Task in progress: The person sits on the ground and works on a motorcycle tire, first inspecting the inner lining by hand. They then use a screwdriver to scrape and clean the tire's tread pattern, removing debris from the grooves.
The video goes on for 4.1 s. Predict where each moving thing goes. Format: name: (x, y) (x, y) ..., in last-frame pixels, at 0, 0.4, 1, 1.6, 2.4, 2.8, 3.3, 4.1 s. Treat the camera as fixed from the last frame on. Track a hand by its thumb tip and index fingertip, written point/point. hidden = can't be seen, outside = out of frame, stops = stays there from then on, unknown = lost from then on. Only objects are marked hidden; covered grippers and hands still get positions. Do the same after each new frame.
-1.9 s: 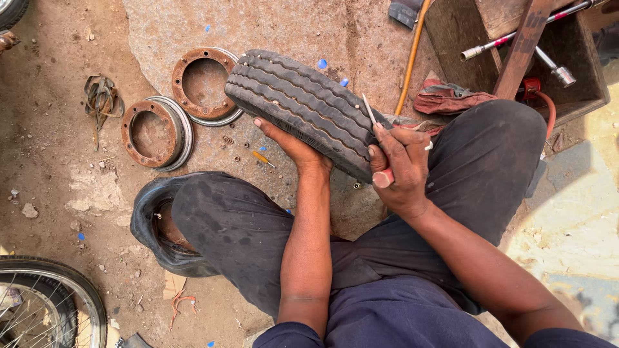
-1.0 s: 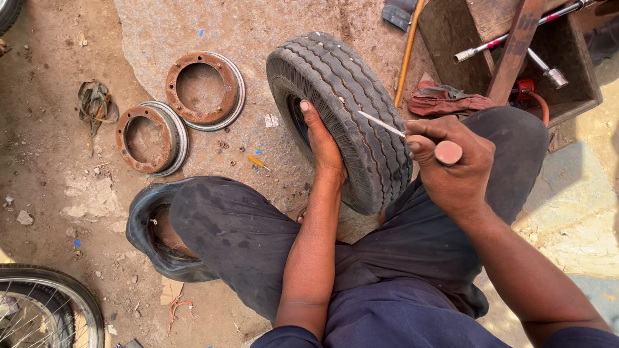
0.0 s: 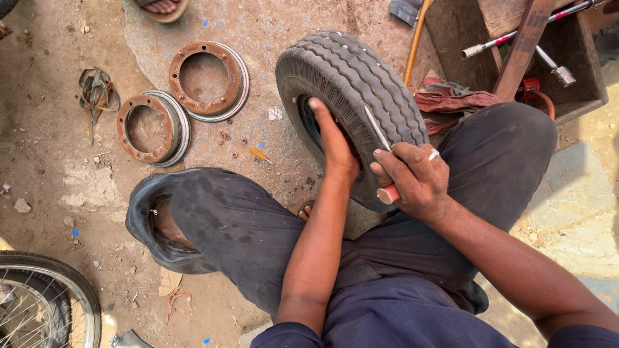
small black rubber tire: (350, 116) (346, 133) (339, 115) (339, 114) (344, 115) (343, 114) (346, 117) (350, 118)
red-handled screwdriver: (384, 152) (418, 176) (420, 168) (430, 157) (421, 150) (409, 126) (412, 153) (415, 125)
left hand: (310, 106)/(336, 91) (285, 94)/(319, 78) (282, 99)/(305, 85) (277, 104)/(301, 82) (288, 101)/(314, 86) (294, 103)/(323, 89) (296, 104)/(324, 89) (301, 104)/(328, 89)
right hand: (371, 165)/(378, 154) (412, 185)/(422, 171) (414, 170)/(419, 156) (424, 155)/(428, 142) (418, 154)/(423, 140) (402, 131)/(410, 118) (414, 161)/(413, 145) (418, 132)/(415, 115)

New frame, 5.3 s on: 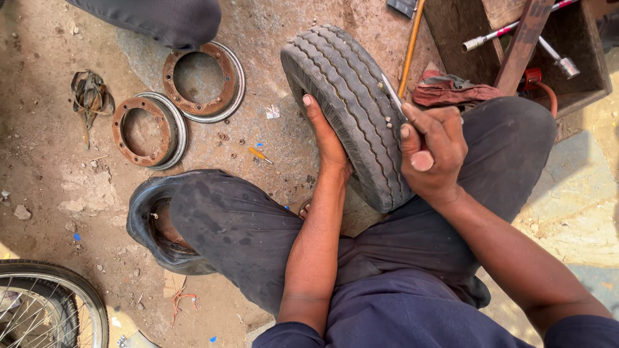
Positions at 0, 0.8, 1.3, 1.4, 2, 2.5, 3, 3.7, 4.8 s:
red-handled screwdriver: (405, 119) (439, 133) (404, 145) (406, 156) (430, 139) (435, 146) (418, 146) (401, 138) (410, 104)
left hand: (305, 103)/(339, 90) (305, 102)/(335, 87) (308, 107)/(344, 89) (295, 100)/(337, 84) (298, 98)/(330, 77) (306, 99)/(334, 82) (311, 104)/(333, 89) (288, 95)/(320, 82) (299, 100)/(334, 89)
right hand: (404, 126)/(409, 110) (435, 146)/(441, 129) (407, 151)/(411, 132) (403, 163)/(406, 145) (425, 144)/(431, 126) (435, 154)/(432, 132) (411, 150)/(419, 137) (402, 149)/(405, 129) (411, 114)/(415, 106)

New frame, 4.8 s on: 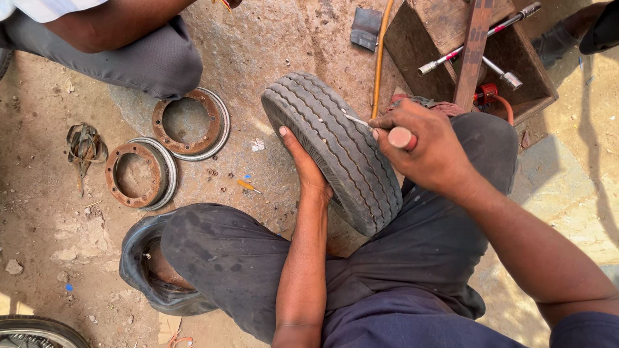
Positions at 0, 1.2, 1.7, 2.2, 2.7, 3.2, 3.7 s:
red-handled screwdriver: (376, 128) (359, 135) (367, 126) (365, 144) (376, 167) (360, 165) (356, 155)
left hand: (281, 134)/(314, 121) (291, 132)/(322, 123) (293, 131)/(323, 123) (294, 130)/(326, 122) (292, 126)/(326, 116) (296, 126)/(330, 118) (298, 126)/(331, 116)
right hand: (379, 136)/(381, 130) (364, 150)/(363, 135) (372, 132)/(379, 122) (364, 147)/(371, 140) (375, 170)/(379, 159) (363, 177)/(371, 167) (358, 165)/(361, 149)

